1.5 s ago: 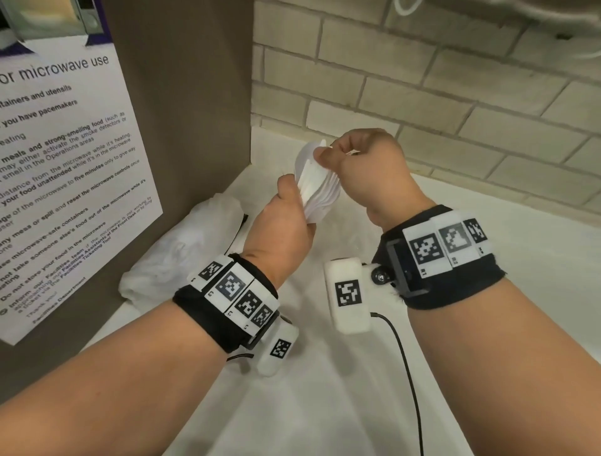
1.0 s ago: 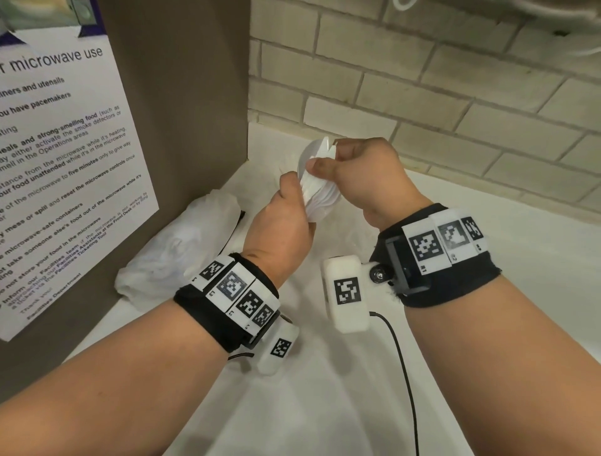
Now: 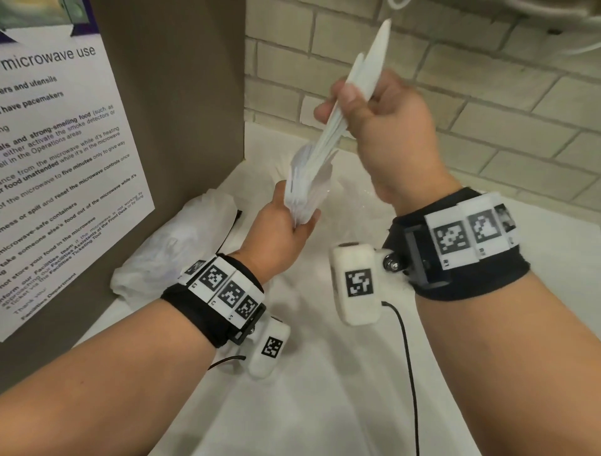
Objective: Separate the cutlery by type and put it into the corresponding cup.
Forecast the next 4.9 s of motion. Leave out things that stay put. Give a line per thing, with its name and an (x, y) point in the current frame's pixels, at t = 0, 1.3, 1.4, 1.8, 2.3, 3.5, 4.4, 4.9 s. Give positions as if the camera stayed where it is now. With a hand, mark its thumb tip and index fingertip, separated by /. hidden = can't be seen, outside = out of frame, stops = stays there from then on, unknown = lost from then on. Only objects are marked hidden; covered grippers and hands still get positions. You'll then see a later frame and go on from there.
bunch of white plastic cutlery: (306, 188) (272, 193) (278, 195) (295, 202) (291, 202) (300, 211) (301, 224) (306, 209)
white plastic forks: hidden hidden hidden (305, 172) (306, 182) (362, 117) (311, 176) (340, 135)
left hand: (316, 209)/(298, 209) (292, 199)/(304, 196) (300, 205)/(311, 199) (315, 214)/(324, 212) (313, 214)/(327, 210) (324, 224)/(327, 231) (330, 226)/(344, 228) (314, 190)/(332, 208)
right hand: (344, 88)/(337, 87) (313, 118)/(307, 118) (304, 135)/(293, 116) (311, 164)/(300, 153) (314, 144)/(305, 139) (376, 58)/(367, 57) (295, 192)/(296, 177) (349, 101)/(354, 96)

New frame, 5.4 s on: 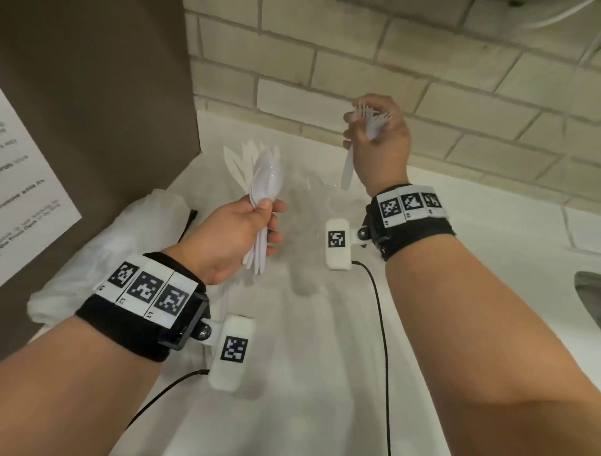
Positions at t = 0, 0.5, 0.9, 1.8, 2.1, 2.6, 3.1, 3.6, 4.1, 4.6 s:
bunch of white plastic cutlery: (264, 193) (271, 203) (306, 212) (440, 175) (399, 203) (398, 196) hidden hidden hidden hidden
white plastic forks: (362, 139) (330, 198) (330, 198) (330, 198) (330, 198) (330, 198) hidden hidden hidden hidden
small bundle of white plastic cutlery: hidden hidden hidden (186, 273) (186, 273) (262, 281) (263, 312) (275, 306) (276, 305) (266, 293)
left hand: (270, 200)/(287, 209) (278, 205)/(296, 217) (309, 214)/(320, 238) (281, 285)/(247, 248) (248, 301)/(200, 242) (233, 312)/(247, 258) (241, 313)/(249, 269) (245, 304)/(259, 271) (256, 312)/(264, 284) (237, 294)/(250, 267)
right hand: (355, 118)/(355, 102) (340, 140)/(357, 133) (293, 172)/(306, 164) (450, 143)/(457, 143) (412, 187)/(423, 185) (401, 186)/(415, 175) (292, 285)/(320, 307) (309, 288)/(294, 266) (268, 309)/(292, 298) (286, 303)/(288, 291)

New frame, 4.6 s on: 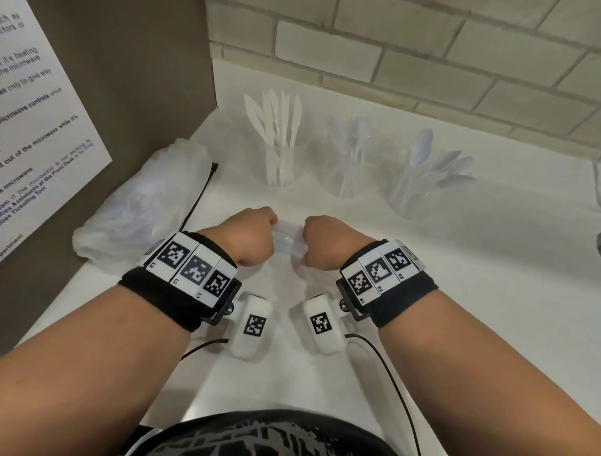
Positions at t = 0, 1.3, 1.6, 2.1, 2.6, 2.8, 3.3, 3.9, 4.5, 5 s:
small bundle of white plastic cutlery: (289, 240) (291, 122) (282, 132) (250, 145) (241, 127) (252, 131) (249, 133) (242, 142) (243, 157) (251, 156)
white plastic knives: hidden hidden hidden hidden hidden (262, 127) (266, 113) (365, 0) (281, 106) hidden
left hand: (261, 240)/(272, 217) (259, 166)/(289, 170) (267, 109)/(280, 142) (277, 118)/(293, 124) (256, 137)/(262, 150) (254, 152)/(247, 144) (260, 155)/(241, 137) (259, 156)/(255, 170) (261, 155)/(282, 172) (270, 145)/(278, 165)
right hand: (307, 250)/(309, 240) (275, 150)/(269, 126) (269, 171)/(262, 162) (248, 212)/(253, 223) (290, 149)/(297, 148) (283, 75)/(284, 90) (269, 83)/(283, 102) outside (283, 68)/(305, 73) (280, 134)/(264, 107)

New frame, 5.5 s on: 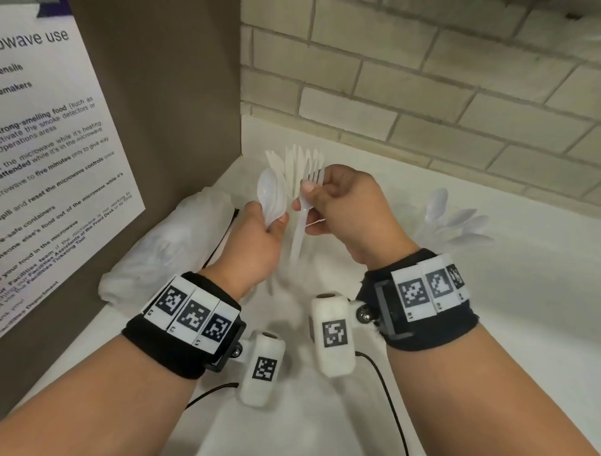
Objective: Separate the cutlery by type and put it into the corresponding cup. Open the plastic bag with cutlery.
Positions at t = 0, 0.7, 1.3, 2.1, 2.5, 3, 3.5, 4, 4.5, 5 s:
small bundle of white plastic cutlery: (271, 202) (287, 198) (313, 208) (345, 219) (427, 207) (437, 211) hidden hidden hidden hidden
white plastic forks: (305, 205) (320, 206) (382, 198) hidden hidden hidden hidden hidden hidden hidden
clear plastic zip bag: (169, 244) (169, 244) (169, 244) (169, 244) (169, 244) (203, 220) (249, 253) (260, 247) (291, 297) (290, 304)
left hand: (282, 208)/(275, 214) (306, 244)/(287, 218) (303, 232)/(316, 225) (334, 242)/(341, 234) (315, 257)/(291, 224) (222, 263)/(197, 213) (259, 261)/(228, 210) (255, 260)/(242, 212) (262, 227)/(263, 197) (265, 190)/(267, 190)
right hand: (309, 183)/(305, 191) (321, 198)/(315, 206) (397, 173)/(406, 161) (377, 184)/(380, 171) (434, 203)/(431, 184) (457, 208)/(455, 191) (359, 210)/(353, 200) (318, 240)/(307, 231) (360, 261)/(349, 263) (312, 214)/(316, 219)

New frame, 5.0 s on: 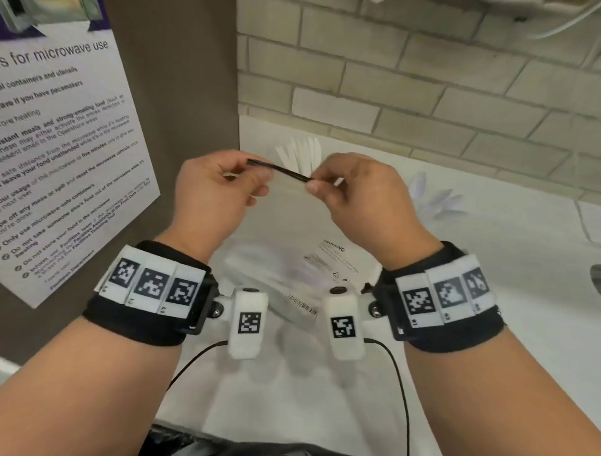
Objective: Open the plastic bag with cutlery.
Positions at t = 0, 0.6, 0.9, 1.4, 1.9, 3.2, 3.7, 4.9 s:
clear plastic zip bag: (291, 254) (306, 249) (299, 246) (306, 244) (310, 244) (316, 267) (321, 250) (304, 254)
left hand: (266, 165)/(269, 163) (319, 143)/(271, 113) (297, 163)/(285, 157) (279, 160)/(306, 158) (265, 180)/(293, 180) (276, 263)/(327, 243) (314, 256)/(308, 254) (291, 222)/(301, 231)
right hand: (306, 181)/(309, 186) (313, 206)/(321, 221) (334, 177)/(333, 201) (346, 215)/(344, 229) (339, 234)/(339, 234) (355, 274)/(323, 215) (316, 253)/(339, 242) (313, 281)/(331, 233)

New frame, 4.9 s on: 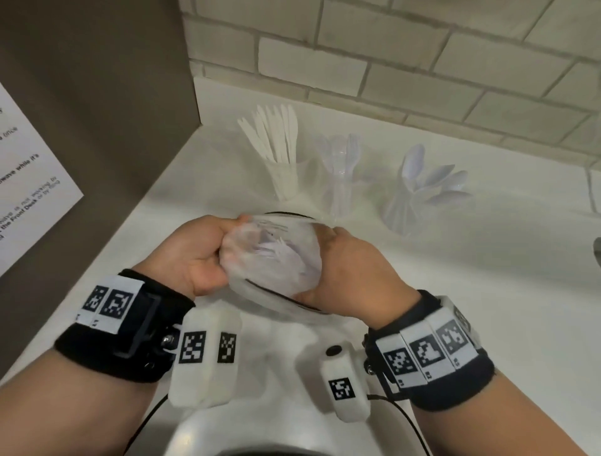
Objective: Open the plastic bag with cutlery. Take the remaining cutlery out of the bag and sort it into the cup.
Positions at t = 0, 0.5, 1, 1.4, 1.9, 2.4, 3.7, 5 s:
clear plastic zip bag: (277, 263) (277, 275) (279, 280) (276, 277) (274, 271) (275, 269) (258, 276) (249, 268)
large handful of white plastic cutlery: hidden hidden hidden hidden (276, 259) (280, 249) (299, 216) (267, 150)
left hand: (259, 223)/(274, 230) (265, 288)/(274, 238) (260, 307)/(266, 254) (269, 304)/(266, 231) (244, 286)/(263, 216) (244, 291)/(264, 221) (220, 288)/(229, 217) (300, 145)/(243, 59)
right hand: (290, 295)/(311, 230) (280, 312)/(299, 229) (296, 283)/(309, 265) (301, 286)/(301, 262) (268, 289)/(284, 253) (282, 274)/(281, 243) (277, 228)/(275, 226) (250, 199)/(244, 195)

